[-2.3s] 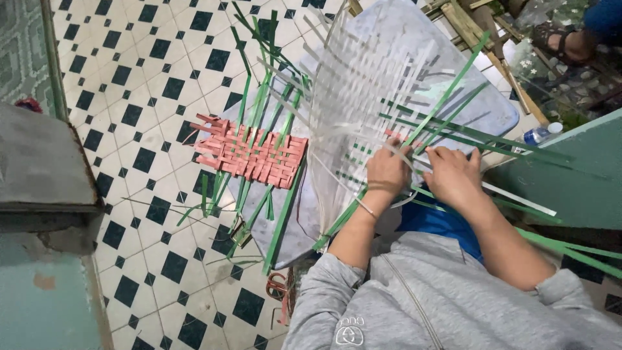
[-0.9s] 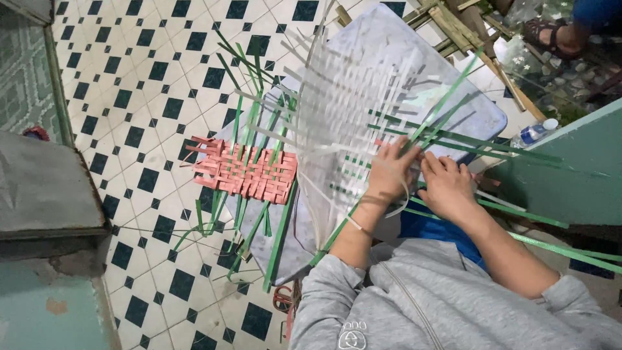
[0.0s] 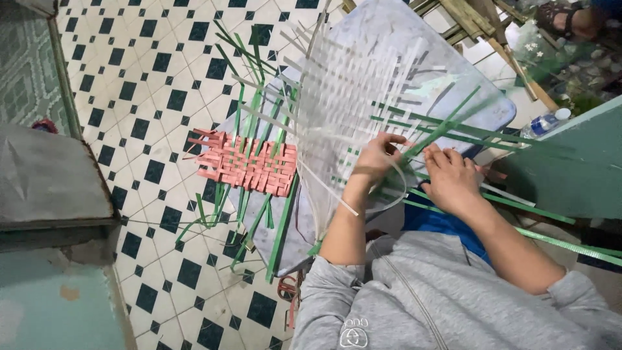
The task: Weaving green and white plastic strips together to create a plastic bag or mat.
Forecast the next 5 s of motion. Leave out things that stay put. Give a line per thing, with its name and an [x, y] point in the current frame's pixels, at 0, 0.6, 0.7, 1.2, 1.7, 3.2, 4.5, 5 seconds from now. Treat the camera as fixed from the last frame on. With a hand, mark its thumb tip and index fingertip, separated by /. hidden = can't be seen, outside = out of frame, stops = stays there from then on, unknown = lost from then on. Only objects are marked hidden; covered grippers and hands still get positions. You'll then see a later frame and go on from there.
long green plastic strip: [410, 154] [436, 164] [433, 168] [424, 173] [429, 175] [430, 174] [430, 179] [429, 180]
left hand: [400, 156]/[405, 141] [429, 159]/[425, 162] [425, 158]/[426, 154] [421, 165]/[416, 149] [418, 164]/[428, 153] [418, 163]/[428, 151] [406, 163]/[408, 148] [408, 160]/[412, 145]
right hand: [423, 187]/[429, 162] [432, 191]/[431, 158] [429, 188]/[430, 157] [426, 190]/[428, 152] [452, 192]/[455, 157] [436, 148]/[439, 146] [438, 167]/[425, 152] [435, 168]/[427, 151]

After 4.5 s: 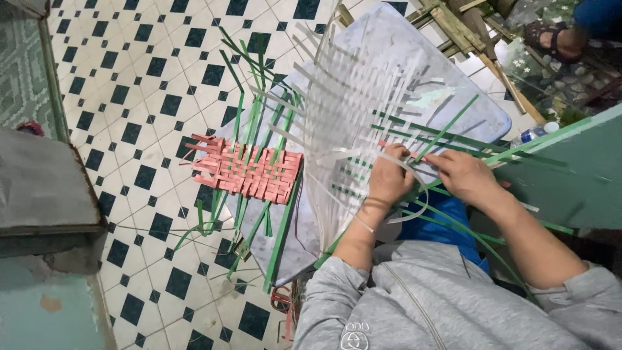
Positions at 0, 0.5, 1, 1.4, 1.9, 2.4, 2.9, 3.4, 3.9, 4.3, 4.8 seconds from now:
left hand: [407, 169]/[409, 154] [409, 166]/[414, 151] [407, 167]/[414, 153] [411, 166]/[412, 150] [418, 161]/[411, 146] stops

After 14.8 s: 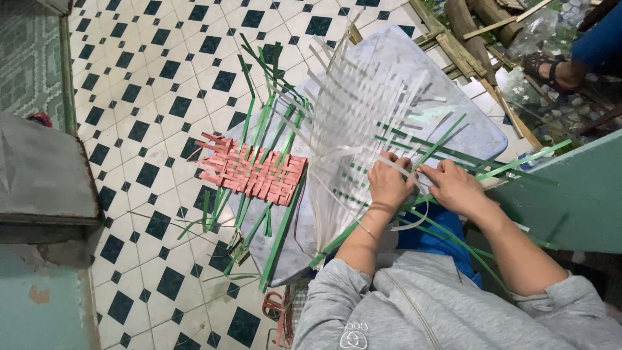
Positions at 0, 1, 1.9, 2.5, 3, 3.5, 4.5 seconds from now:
left hand: [417, 173]/[408, 165] [418, 176]/[407, 157] [404, 180]/[404, 155] [406, 178]/[405, 154] [403, 177]/[403, 160] [405, 178]/[406, 155] [408, 179]/[416, 165]

